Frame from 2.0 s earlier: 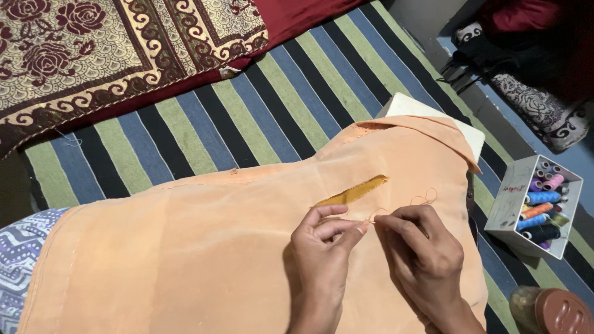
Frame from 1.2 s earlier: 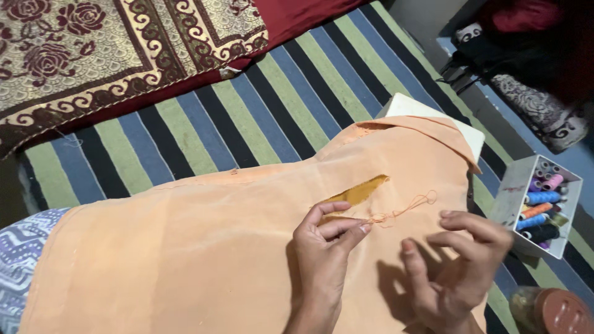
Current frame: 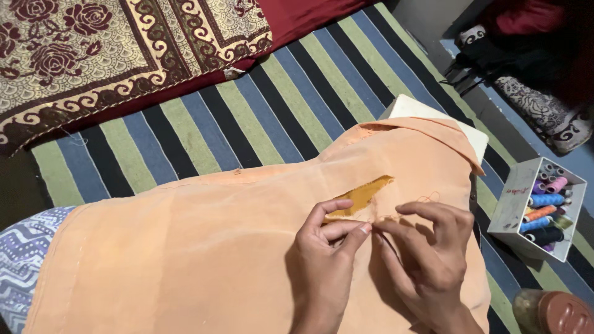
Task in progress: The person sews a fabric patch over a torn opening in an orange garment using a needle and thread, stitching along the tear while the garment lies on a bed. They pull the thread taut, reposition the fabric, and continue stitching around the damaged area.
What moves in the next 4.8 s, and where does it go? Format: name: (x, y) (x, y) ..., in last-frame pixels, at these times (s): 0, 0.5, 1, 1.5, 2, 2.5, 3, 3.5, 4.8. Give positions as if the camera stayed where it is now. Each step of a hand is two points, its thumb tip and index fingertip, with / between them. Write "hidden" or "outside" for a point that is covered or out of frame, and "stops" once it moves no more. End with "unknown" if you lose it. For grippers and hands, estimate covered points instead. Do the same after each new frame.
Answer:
needle with orange thread: (375, 228) (370, 242) (367, 246) (358, 245) (367, 252) (356, 235) (361, 233) (365, 232) (269, 235)
left hand: (366, 223)/(349, 205) (354, 221)/(342, 206) (354, 220)/(348, 210) (346, 228)/(346, 219) (373, 272)/(378, 250) (336, 242)/(344, 236) (310, 234)/(317, 227) (312, 231)/(319, 225) (178, 220)/(188, 206)
right hand: (381, 239)/(382, 223) (382, 262)/(396, 256) (368, 286)/(380, 272) (360, 291)/(371, 280) (394, 254)/(396, 241) (411, 226)/(411, 219) (445, 200)/(439, 217) (472, 185)/(471, 205) (346, 245)/(342, 226)

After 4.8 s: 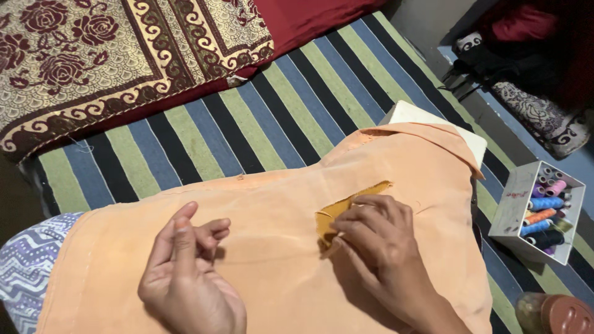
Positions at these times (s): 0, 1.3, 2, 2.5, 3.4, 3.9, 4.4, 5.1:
orange garment: (274, 249) (271, 248) (274, 248) (275, 249) (280, 315) (280, 315) (280, 315) (295, 312)
needle with orange thread: (269, 234) (293, 219) (282, 209) (278, 213) (370, 245) (353, 268) (502, 269) (403, 226)
left hand: (179, 220)/(190, 206) (263, 199)/(280, 206) (267, 197)/(272, 203) (264, 199)/(262, 201) (327, 228)/(349, 230) (312, 263)/(347, 274) (276, 271)/(263, 288) (374, 223)/(369, 222)
right hand: (345, 244)/(341, 225) (370, 235)/(383, 182) (366, 238)/(371, 192) (366, 240)/(377, 186) (400, 248)/(391, 239) (411, 291)/(397, 291) (543, 267)/(521, 277) (424, 228)/(423, 221)

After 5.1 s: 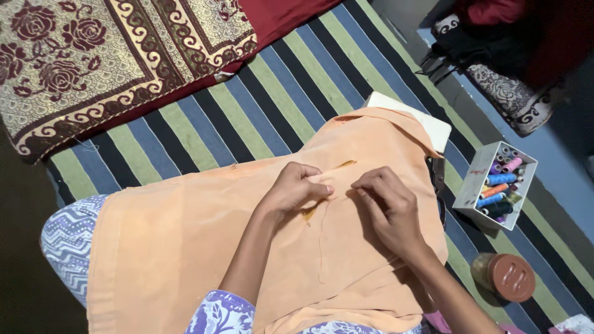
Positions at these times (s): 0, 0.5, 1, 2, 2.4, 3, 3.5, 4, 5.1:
needle with orange thread: (347, 190) (342, 188) (335, 190) (334, 191) (334, 192) (336, 191) stops
left hand: (332, 191)/(329, 191) (328, 182)/(320, 176) (328, 181)/(325, 184) (328, 183)/(324, 185) (327, 183)/(324, 186) (328, 184)/(326, 182) stops
right hand: (361, 191)/(359, 186) (351, 191)/(353, 184) (346, 192)/(346, 187) (346, 195)/(345, 189) (345, 194)/(344, 188) (350, 194)/(347, 190) (350, 190)/(350, 188) (352, 192)/(350, 189) (345, 194)/(344, 184)

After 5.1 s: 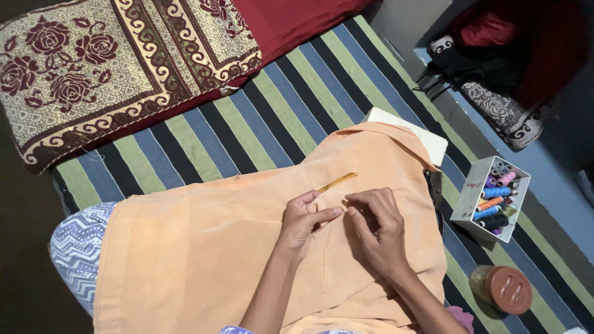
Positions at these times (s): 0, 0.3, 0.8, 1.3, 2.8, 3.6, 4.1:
needle with orange thread: (344, 209) (336, 215) (331, 217) (330, 210) (349, 206) (347, 212) (347, 213)
left hand: (340, 212)/(334, 198) (336, 212)/(332, 199) (330, 215)/(329, 198) (329, 207)/(329, 203) (314, 197)/(313, 188) (340, 215)/(323, 187) (342, 214)/(331, 190)
right hand: (350, 210)/(349, 200) (338, 215)/(340, 210) (342, 222)/(337, 214) (340, 208)/(339, 206) (361, 211)/(362, 209) (354, 217)/(354, 214) (356, 218)/(355, 213)

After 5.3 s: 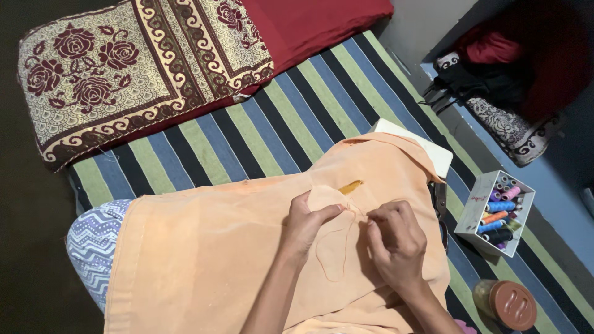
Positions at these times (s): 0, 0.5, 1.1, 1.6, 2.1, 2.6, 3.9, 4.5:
needle with orange thread: (360, 215) (355, 214) (355, 213) (354, 215) (351, 215) (347, 217) (351, 217) (353, 220)
right hand: (372, 220)/(373, 215) (365, 218)/(365, 212) (364, 219)/(365, 214) (361, 221)/(363, 213) (359, 225)/(359, 214) (355, 225)/(355, 216) (359, 221)/(359, 217) (359, 222)/(360, 219)

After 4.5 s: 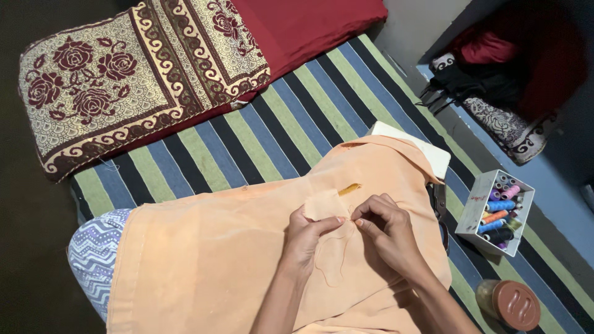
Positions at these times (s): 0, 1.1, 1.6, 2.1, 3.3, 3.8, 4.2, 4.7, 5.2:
needle with orange thread: (350, 220) (350, 219) (353, 218) (352, 216) (375, 214) (386, 206) (397, 201) (397, 205) (350, 216)
right hand: (356, 222)/(357, 219) (376, 221)/(375, 204) (368, 222)/(370, 221) (353, 233)/(364, 215) (394, 206)/(389, 215) (411, 198)/(401, 200) (414, 196)/(408, 191) (417, 186)/(420, 177) (358, 222)/(359, 216)

